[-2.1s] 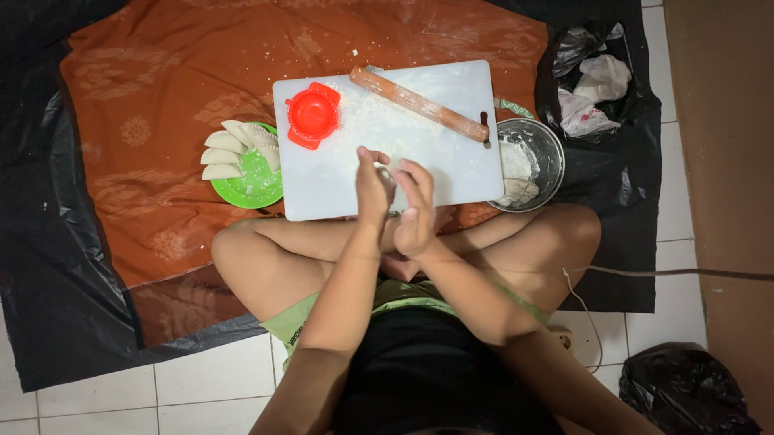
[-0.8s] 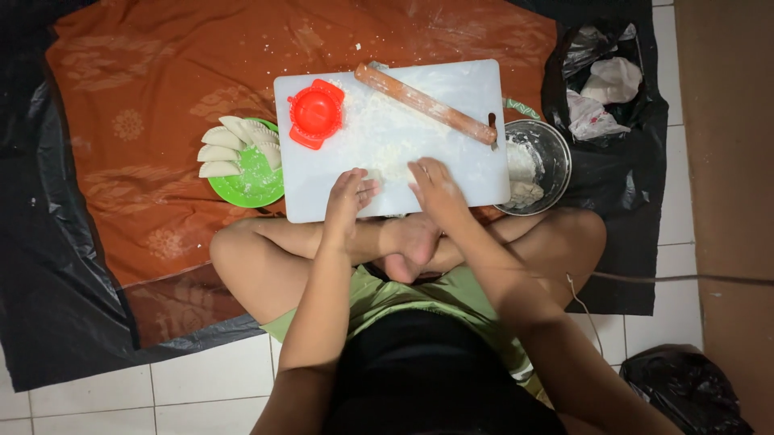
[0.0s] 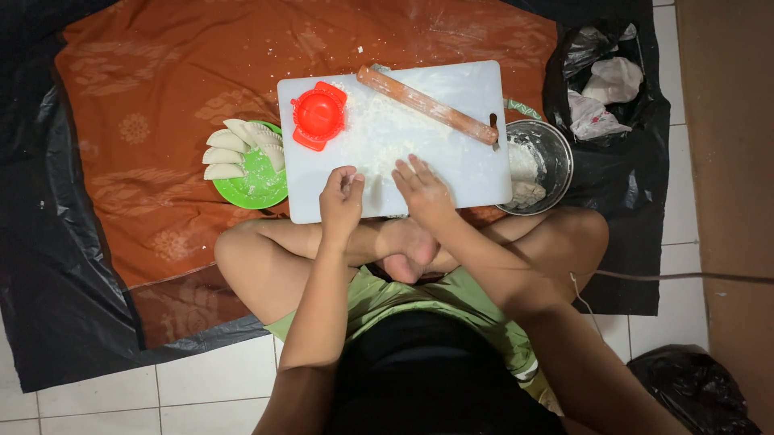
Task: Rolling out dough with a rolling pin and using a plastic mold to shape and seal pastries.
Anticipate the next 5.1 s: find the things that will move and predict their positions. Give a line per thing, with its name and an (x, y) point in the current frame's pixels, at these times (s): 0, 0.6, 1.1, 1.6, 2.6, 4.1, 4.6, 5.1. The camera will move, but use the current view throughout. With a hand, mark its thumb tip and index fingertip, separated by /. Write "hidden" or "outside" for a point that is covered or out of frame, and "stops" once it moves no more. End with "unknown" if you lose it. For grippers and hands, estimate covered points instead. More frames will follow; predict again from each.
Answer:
left hand: (359, 178)/(355, 173) (338, 154)/(322, 134) (337, 164)/(323, 144) (361, 179)/(349, 167) (381, 152)/(384, 165) (389, 149)/(406, 160) (370, 158)/(387, 154) (375, 149)/(389, 166)
right hand: (399, 183)/(393, 169) (400, 182)/(404, 176) (409, 170)/(401, 165) (384, 188)/(389, 150) (412, 180)/(407, 165) (418, 206)/(400, 172) (430, 150)/(427, 179) (448, 188)/(417, 174)

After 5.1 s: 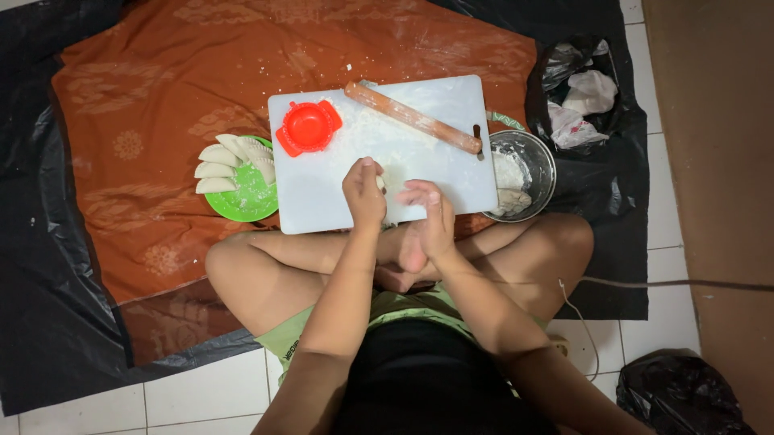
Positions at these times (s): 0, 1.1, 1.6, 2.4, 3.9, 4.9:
piece of white dough: (380, 182) (419, 184) (385, 184) hidden hidden (392, 169)
left hand: (366, 158)/(381, 175) (398, 178)/(403, 162) (376, 155)/(390, 187) (382, 160)/(399, 163) (296, 180)/(329, 184) (344, 187)/(330, 179)
right hand: (438, 193)/(408, 181) (447, 155)/(428, 159) (425, 213)/(398, 184) (431, 181)/(414, 151) (363, 221)/(356, 190) (391, 173)/(391, 156)

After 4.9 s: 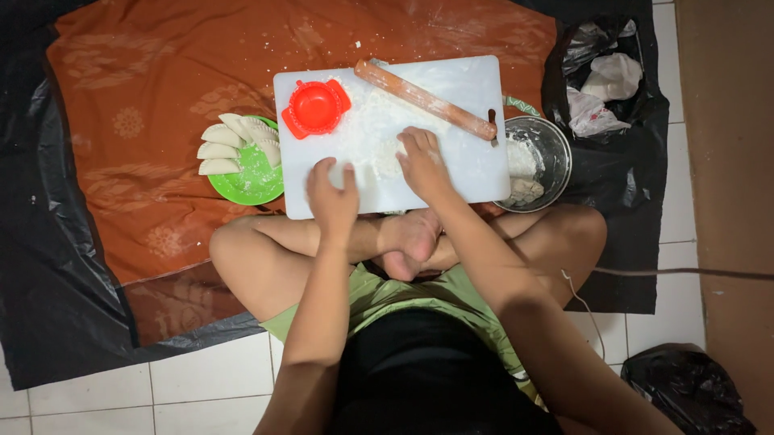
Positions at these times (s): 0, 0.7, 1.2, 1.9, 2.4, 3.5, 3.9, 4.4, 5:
piece of white dough: (400, 150) (415, 157) (415, 157) (415, 157) (415, 157) (415, 157) (414, 161) (418, 155) (418, 155)
wooden rolling pin: (426, 100) (426, 104) (418, 168) (417, 159) (417, 159) (419, 163) (431, 133) (465, 110) (420, 143)
left hand: (350, 168)/(336, 160) (338, 140)/(330, 126) (393, 143)/(378, 120) (404, 149)/(373, 117) (402, 148)/(372, 117) (408, 162)/(382, 127) (426, 197)/(418, 171) (396, 152)/(380, 142) (398, 105)/(369, 78)
right hand: (399, 154)/(399, 137) (447, 133)/(457, 112) (439, 174)/(436, 158) (441, 146)/(444, 115) (440, 158)/(442, 129) (446, 167)/(441, 145) (462, 161)/(467, 145) (481, 166)/(486, 142) (441, 112)/(448, 83)

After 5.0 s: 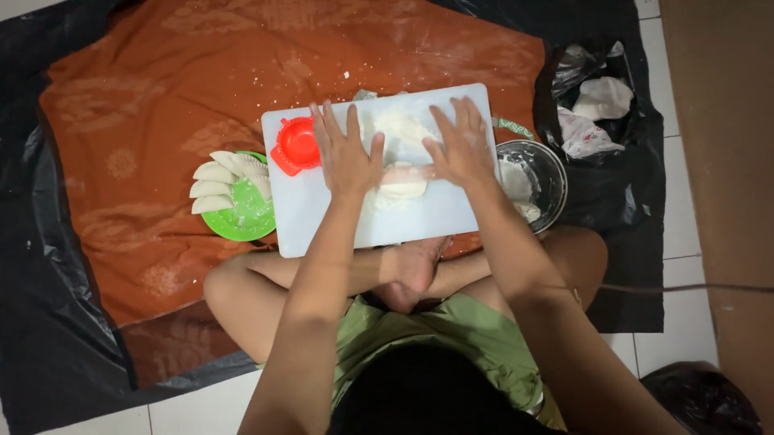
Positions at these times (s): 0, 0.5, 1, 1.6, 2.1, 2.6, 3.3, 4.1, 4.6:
wooden rolling pin: (405, 174) (408, 164) (406, 170) (410, 169) (410, 203) (463, 144) (423, 215) (406, 187) (406, 196)
left hand: (382, 135)/(353, 109) (391, 134)/(359, 108) (393, 148)/(363, 117) (400, 145)/(368, 118) (397, 199)/(367, 170) (413, 205)/(409, 188) (402, 202)/(385, 178) (391, 168)/(361, 138) (388, 192)/(364, 163)
right hand: (426, 139)/(432, 110) (434, 123)/(436, 96) (435, 142)/(433, 114) (436, 133)/(438, 105) (434, 213)/(432, 180) (482, 194)/(494, 163) (457, 221)/(446, 214) (428, 159)/(434, 123) (430, 177)/(434, 144)

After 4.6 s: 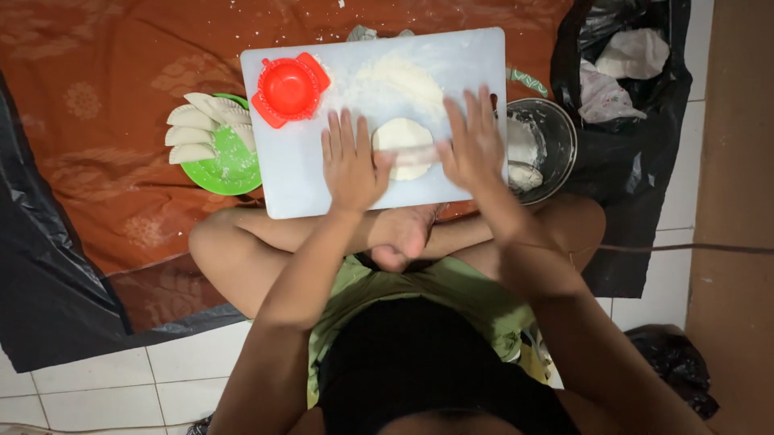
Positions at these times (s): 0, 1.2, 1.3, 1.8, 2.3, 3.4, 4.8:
wooden rolling pin: (409, 157) (417, 155) (419, 166) (459, 122) (482, 109) (420, 155) (411, 120)
left hand: (389, 152)/(364, 117) (403, 156)/(368, 120) (404, 179)/(374, 140) (429, 195)/(421, 164) (422, 183)/(421, 179) (409, 135)/(389, 102) (385, 71)/(355, 32)
right hand: (437, 137)/(445, 98) (451, 129)/(461, 95) (449, 154)/(458, 123) (483, 155)/(497, 131) (499, 157)/(518, 136) (441, 129)/(445, 97) (450, 60)/(456, 21)

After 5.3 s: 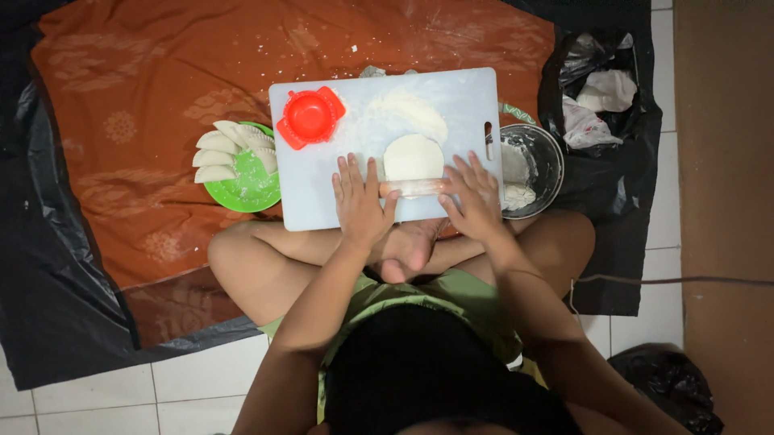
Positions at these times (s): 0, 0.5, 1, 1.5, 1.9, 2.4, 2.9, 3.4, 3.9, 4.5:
piece of white dough: (414, 163) (413, 163) (409, 157) (406, 171) (406, 171) (406, 171) (406, 171) (406, 171) (416, 177) (400, 182)
wooden rolling pin: (415, 188) (445, 138) (495, 118) (440, 159) (410, 179) (410, 187) (396, 154) (407, 194) (464, 130) (487, 130)
left hand: (399, 192)/(372, 160) (421, 201)/(420, 176) (411, 179)/(411, 170) (364, 188)/(349, 174) (395, 157)/(369, 126) (395, 169)/(366, 138) (367, 104)/(349, 79) (379, 191)/(364, 159) (417, 182)/(409, 151) (393, 177)/(390, 181)
right hand: (439, 196)/(445, 168) (476, 178)/(486, 158) (494, 185)/(492, 167) (476, 187)/(475, 172) (427, 169)/(433, 143) (434, 170)/(437, 140) (425, 98)/(436, 71) (432, 209)/(431, 176) (488, 177)/(506, 155) (495, 190)/(516, 169)

